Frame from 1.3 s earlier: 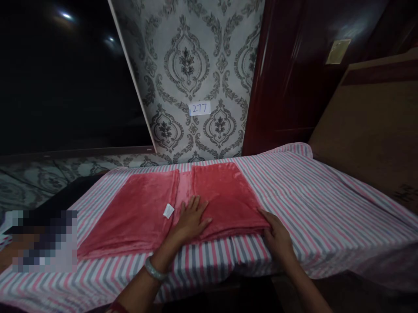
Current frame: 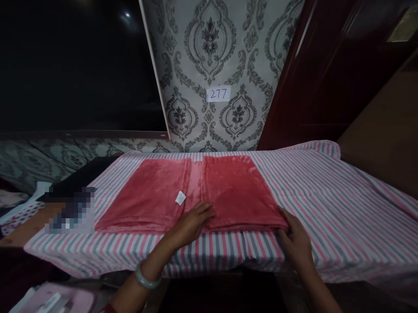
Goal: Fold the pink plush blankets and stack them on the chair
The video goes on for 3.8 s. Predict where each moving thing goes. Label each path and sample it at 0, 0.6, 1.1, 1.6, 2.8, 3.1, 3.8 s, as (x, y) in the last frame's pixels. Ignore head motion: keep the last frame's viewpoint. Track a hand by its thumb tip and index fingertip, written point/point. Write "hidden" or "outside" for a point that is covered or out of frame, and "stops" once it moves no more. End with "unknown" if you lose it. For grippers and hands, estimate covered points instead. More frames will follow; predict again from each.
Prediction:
left hand: (201, 222)/(217, 215) (198, 219)/(210, 216) (232, 205)/(229, 185) (226, 203)/(220, 188) (207, 161)/(204, 161) (206, 161)/(203, 154) (206, 171)/(205, 159)

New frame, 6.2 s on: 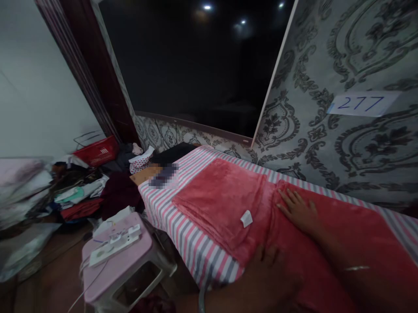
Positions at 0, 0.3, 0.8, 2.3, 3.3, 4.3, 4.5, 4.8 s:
pink plush blanket: (268, 224) (266, 222) (259, 220) stops
left hand: (301, 308)/(302, 277) (297, 303)/(298, 282) (309, 281)/(311, 243) (245, 244)/(247, 227) (234, 238)/(245, 233) (233, 240)/(246, 237) (235, 241)/(248, 238) (235, 244)/(249, 240)
right hand: (279, 203)/(278, 191) (275, 199)/(274, 188) (297, 191)/(298, 183) (260, 231)/(263, 213) (260, 232)/(261, 214) (259, 177)/(256, 173) (260, 178)/(257, 175) (241, 182)/(247, 174)

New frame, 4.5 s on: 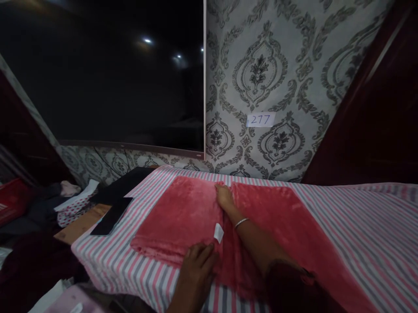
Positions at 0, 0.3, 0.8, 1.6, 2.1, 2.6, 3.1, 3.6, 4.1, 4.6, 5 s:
pink plush blanket: (227, 230) (228, 229) (230, 228) (233, 233) (241, 226) (274, 230) (274, 227) (276, 227) (278, 228) (282, 229) (283, 230)
left hand: (209, 263)/(219, 254) (210, 267)/(222, 254) (154, 216)/(152, 209) (179, 216)/(184, 204) (271, 300)/(287, 281) (268, 290)/(265, 277) (279, 292)/(274, 270) (273, 289)/(270, 266) (274, 302)/(276, 276) (261, 300)/(266, 281) (333, 311)/(343, 275)
right hand: (218, 188)/(216, 186) (204, 197)/(208, 188) (193, 228)/(197, 206) (174, 185)/(183, 179) (219, 169)/(216, 166) (309, 216)/(305, 207) (308, 207)/(305, 189) (323, 229)/(314, 213) (329, 248)/(334, 232) (343, 259)/(338, 240) (349, 257)/(338, 233)

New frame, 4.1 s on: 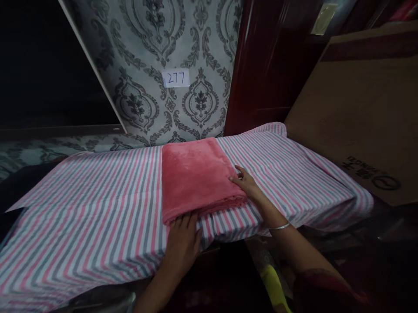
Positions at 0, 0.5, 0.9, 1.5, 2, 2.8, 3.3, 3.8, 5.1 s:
pink plush blanket: (199, 178) (198, 178) (198, 178) (193, 179) (172, 205) (166, 128) (178, 179) (178, 179) (181, 182)
left hand: (195, 227)/(197, 211) (183, 231)/(185, 217) (222, 211)/(225, 189) (217, 194)/(227, 175) (117, 242)/(127, 208) (104, 137)/(86, 118) (130, 211)/(135, 196) (133, 208)/(136, 195) (124, 213)/(127, 202)
right hand: (228, 178)/(234, 167) (232, 180)/(234, 171) (232, 178)/(232, 167) (237, 169)/(226, 174) (232, 164)/(220, 176) (233, 122)/(236, 108) (223, 176)/(221, 170) unknown

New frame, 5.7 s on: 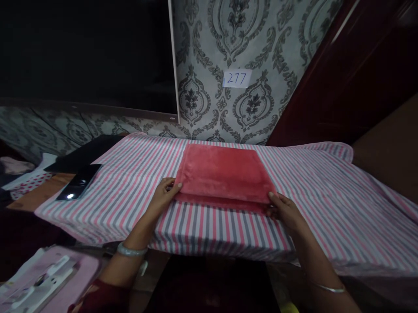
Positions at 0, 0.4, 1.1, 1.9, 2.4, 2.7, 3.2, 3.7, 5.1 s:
right hand: (266, 192)/(269, 200) (268, 195)/(271, 204) (275, 199)/(270, 200) (269, 196)/(266, 203) (261, 153)/(266, 149) (234, 150)/(238, 144) (233, 160)/(236, 153) (233, 160)/(236, 153) (228, 177)/(226, 166)

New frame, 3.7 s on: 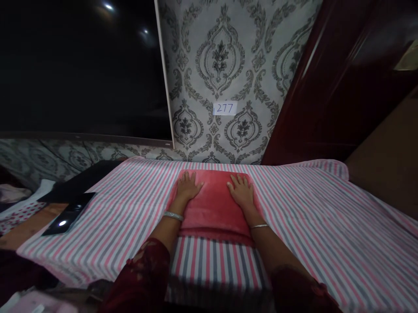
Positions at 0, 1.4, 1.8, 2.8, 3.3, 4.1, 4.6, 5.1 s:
pink plush blanket: (214, 204) (215, 202) (213, 201) (213, 201) (211, 202) (220, 207) (216, 205) (216, 219)
left hand: (202, 183)/(193, 174) (216, 209)/(211, 193) (216, 208)/(210, 192) (168, 213)/(168, 205) (168, 213)/(167, 207) (168, 214)/(169, 207) (175, 198)/(178, 200) (166, 226)/(162, 210)
right hand: (229, 183)/(232, 176) (224, 203)/(221, 191) (224, 203)/(221, 190) (264, 222)/(261, 212) (263, 221)/(259, 211) (263, 227)/(258, 217) (260, 211)/(260, 205) (270, 239)/(270, 222)

